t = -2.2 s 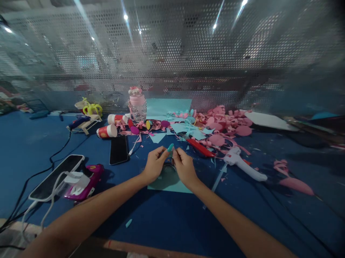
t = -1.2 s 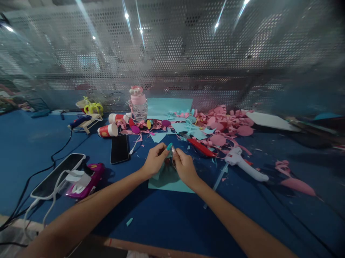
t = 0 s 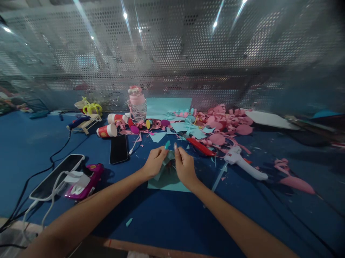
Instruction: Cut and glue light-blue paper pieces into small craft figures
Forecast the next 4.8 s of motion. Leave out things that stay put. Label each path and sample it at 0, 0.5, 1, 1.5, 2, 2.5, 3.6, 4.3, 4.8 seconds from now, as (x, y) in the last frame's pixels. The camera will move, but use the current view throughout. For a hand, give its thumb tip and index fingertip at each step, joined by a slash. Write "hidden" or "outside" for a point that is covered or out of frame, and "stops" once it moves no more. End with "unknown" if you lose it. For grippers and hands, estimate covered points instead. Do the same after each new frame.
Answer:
partly rolled light-blue paper strip: (168, 147) (170, 149) (174, 153) (173, 152) (170, 153) (170, 151) (171, 146) (172, 155) (172, 151)
left hand: (168, 147)/(167, 157) (171, 149)/(165, 159) (174, 154)/(168, 163) (173, 153)/(168, 163) (171, 151)/(168, 160) (170, 154)/(166, 161) (167, 147)/(167, 147) (171, 154)/(169, 151) (170, 151)/(167, 155)
right hand: (174, 148)/(177, 160) (173, 150)/(176, 161) (176, 150)/(176, 160) (177, 148)/(177, 159) (171, 151)/(176, 160) (175, 149)/(178, 160) (200, 133)/(193, 137) (174, 150)/(176, 157) (173, 149)/(174, 157)

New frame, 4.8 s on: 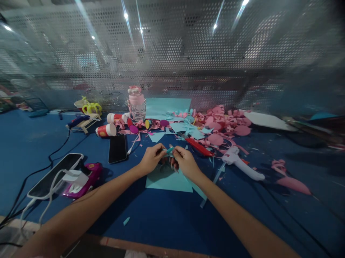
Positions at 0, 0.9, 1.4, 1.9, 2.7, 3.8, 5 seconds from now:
partly rolled light-blue paper strip: (170, 151) (171, 155) (169, 150) (170, 150) (173, 155) (168, 148) (164, 147)
left hand: (168, 151)/(165, 154) (170, 153)/(166, 156) (168, 149)/(162, 156) (171, 150)/(165, 157) (175, 155)/(169, 161) (167, 149)/(164, 158) (164, 147)/(164, 157)

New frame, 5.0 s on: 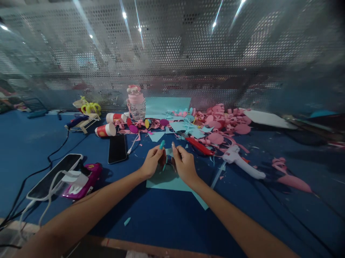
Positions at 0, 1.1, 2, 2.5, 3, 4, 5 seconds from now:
partly rolled light-blue paper strip: (164, 147) (172, 135) (170, 136) (174, 139) (172, 136) (171, 137) (173, 135)
left hand: (165, 146)/(164, 156) (171, 135)/(166, 140) (170, 136)/(170, 145) (174, 143)/(174, 137) (174, 140)/(172, 139) (172, 139)/(167, 139) (156, 128)/(149, 120)
right hand: (172, 148)/(175, 158) (173, 145)/(174, 141) (174, 148)/(175, 151) (172, 148)/(174, 148) (172, 151)/(175, 153) (176, 132)/(175, 141) (177, 132)/(180, 141)

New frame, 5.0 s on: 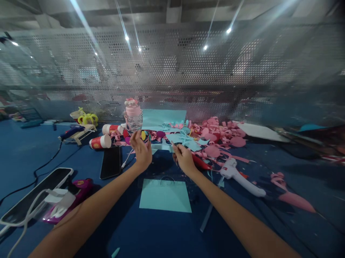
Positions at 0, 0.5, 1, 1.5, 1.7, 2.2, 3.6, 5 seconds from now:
left hand: (151, 141)/(145, 132) (170, 150)/(167, 153) (172, 151)/(164, 155) (171, 150)/(164, 154) (170, 149)/(165, 153) (171, 149)/(167, 151) (171, 149)/(166, 152) (168, 143)/(165, 149)
right hand: (173, 146)/(175, 154) (173, 146)/(173, 154) (172, 146)/(174, 154) (174, 143)/(173, 153) (174, 143)/(172, 151) (181, 142)/(173, 150) (172, 143)/(171, 151) (171, 145)/(171, 154)

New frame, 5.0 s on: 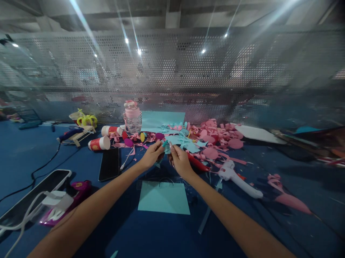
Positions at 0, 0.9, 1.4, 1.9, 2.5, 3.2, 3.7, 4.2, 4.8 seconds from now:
partly rolled light-blue paper strip: (166, 146) (166, 147) (165, 146) (166, 149) (171, 150) (174, 155) (171, 150) stops
left hand: (167, 145)/(164, 151) (167, 146)/(163, 151) (166, 145)/(165, 150) (166, 147)/(162, 152) (171, 151)/(165, 155) (173, 154)/(165, 156) (172, 148)/(164, 153) stops
right hand: (170, 146)/(170, 155) (169, 147)/(169, 154) (167, 148)/(168, 158) (170, 146)/(169, 156) (174, 143)/(173, 150) (168, 149)/(170, 153) (175, 146)/(171, 150) (170, 155)/(169, 148) (176, 148)/(171, 148)

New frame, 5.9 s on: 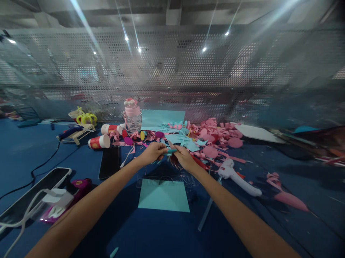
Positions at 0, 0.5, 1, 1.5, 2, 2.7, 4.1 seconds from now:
left hand: (170, 150)/(164, 155) (168, 145)/(163, 151) (168, 148)/(165, 150) (169, 148)/(165, 150) (171, 149)/(164, 151) (169, 143)/(163, 149) (172, 150)/(164, 146)

